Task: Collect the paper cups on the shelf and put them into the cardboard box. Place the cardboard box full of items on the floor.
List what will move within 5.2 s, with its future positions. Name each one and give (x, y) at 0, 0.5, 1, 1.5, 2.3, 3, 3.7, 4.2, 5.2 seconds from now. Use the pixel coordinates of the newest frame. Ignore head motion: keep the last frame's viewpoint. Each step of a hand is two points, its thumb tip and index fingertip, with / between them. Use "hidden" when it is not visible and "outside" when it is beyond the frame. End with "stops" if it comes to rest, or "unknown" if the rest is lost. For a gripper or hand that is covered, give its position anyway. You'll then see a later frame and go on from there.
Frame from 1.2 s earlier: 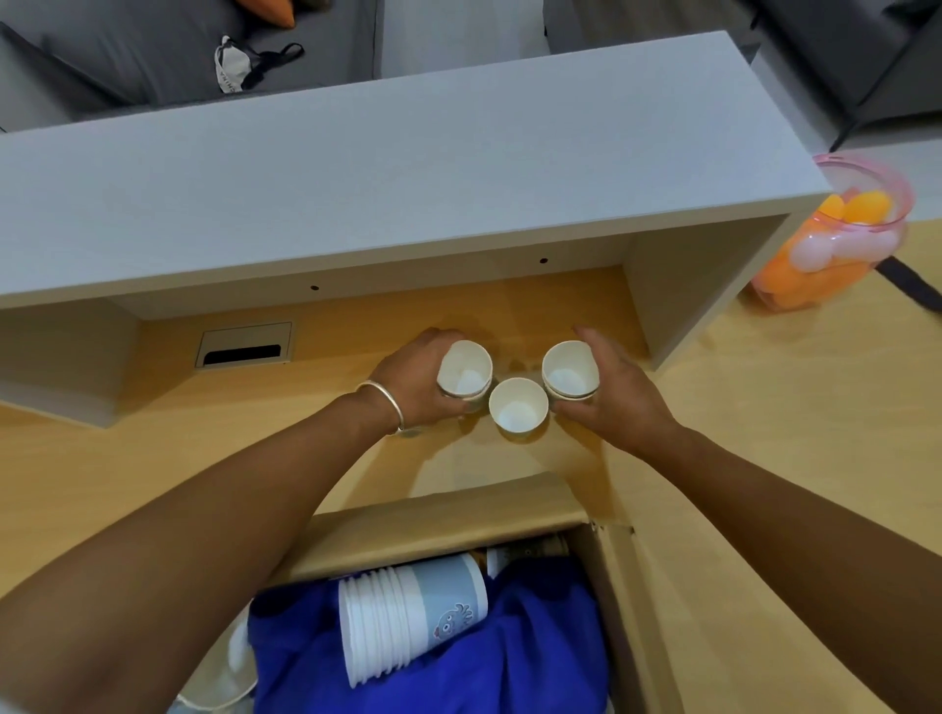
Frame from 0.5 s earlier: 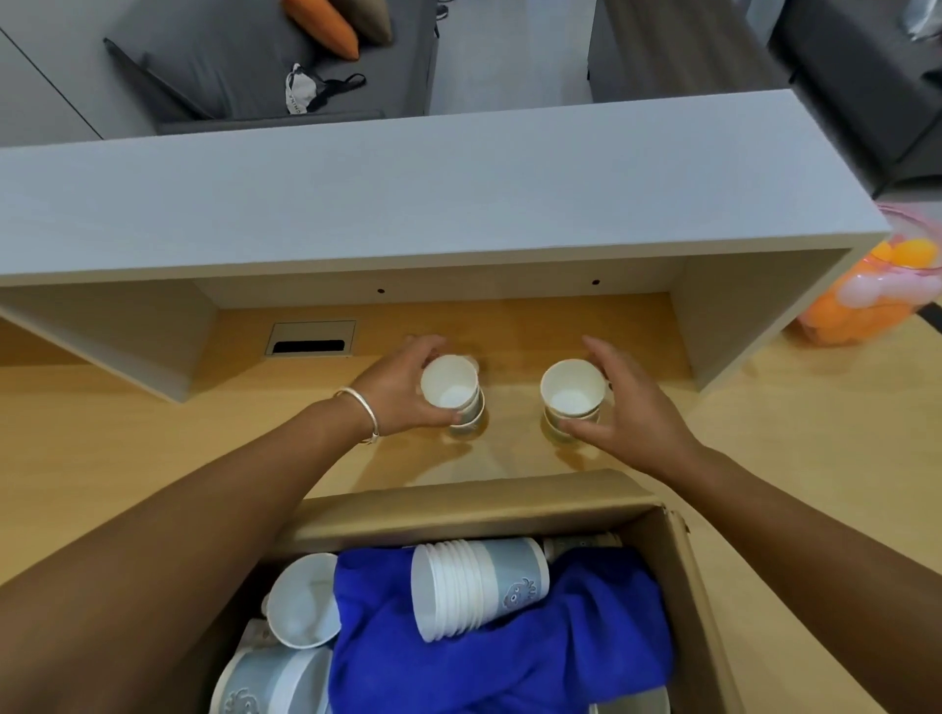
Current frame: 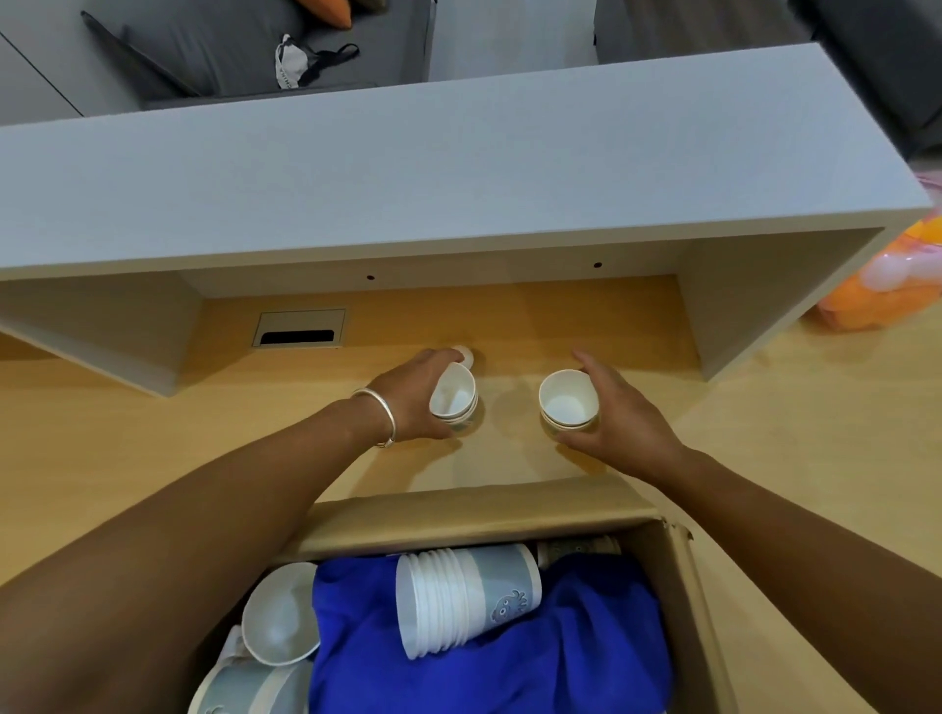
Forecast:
stack of white paper cups: (453, 395) (512, 361) (536, 400) (536, 405) (665, 347) outside outside outside outside
stack of white paper cups: (568, 402) (539, 416) hidden hidden hidden hidden hidden hidden hidden
white ping-pong ball: (462, 356) (462, 356) (462, 356) (462, 362) (312, 459) outside outside outside outside
cardboard box full of items: (464, 615) (464, 615) (464, 615) (464, 615) (464, 615) (464, 615) (462, 613) outside outside
left hand: (460, 436)/(462, 358) (525, 406)/(514, 313) (470, 412)/(465, 322) (467, 379)/(473, 352) (368, 473)/(359, 413) outside/(146, 635) outside outside outside
right hand: (553, 434)/(576, 347) (532, 462)/(545, 361) (551, 458)/(562, 358) (530, 445)/(531, 366) (608, 428)/(650, 308) outside/(513, 660) outside/(765, 692) outside outside

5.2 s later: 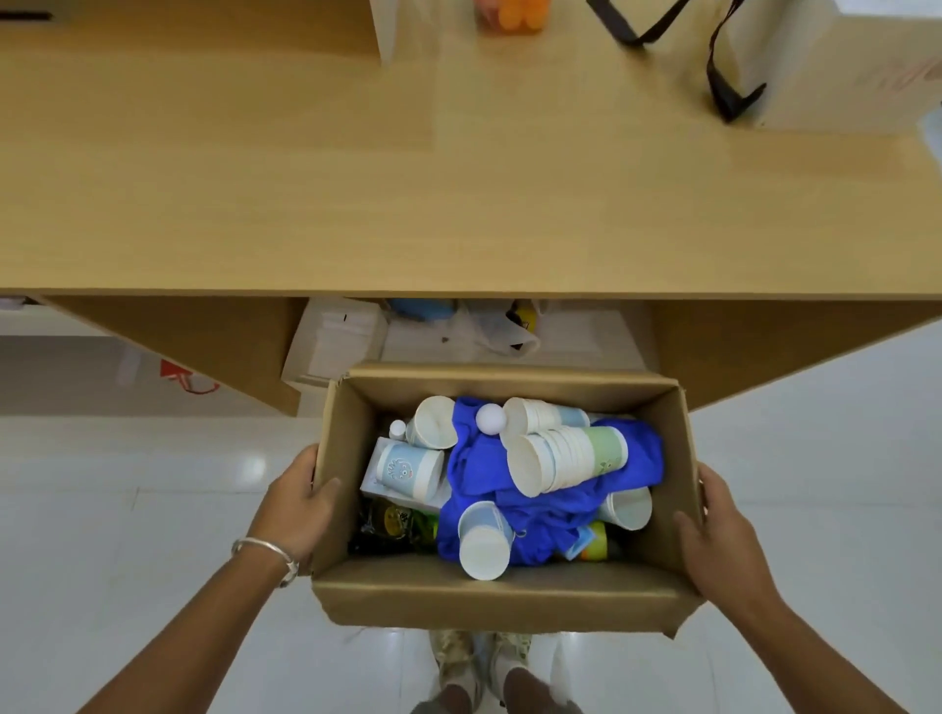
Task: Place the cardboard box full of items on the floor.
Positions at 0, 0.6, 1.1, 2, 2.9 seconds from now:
stack of white paper cups: (565, 458) (511, 440) (500, 428) (501, 390) (496, 388)
white ping-pong ball: (490, 420) (473, 421) (468, 415) (469, 380) (467, 382)
cardboard box full of items: (503, 495) (486, 467) (477, 452) (481, 407) (473, 394)
left hand: (338, 474)/(341, 450) (394, 458)/(392, 446) (403, 439)/(402, 436) (409, 409)/(403, 374) (442, 413)/(434, 385)
right hand: (680, 515)/(683, 466) (567, 463)/(572, 448) (543, 441)/(550, 436) (543, 411)/(543, 376) (520, 414)/(518, 387)

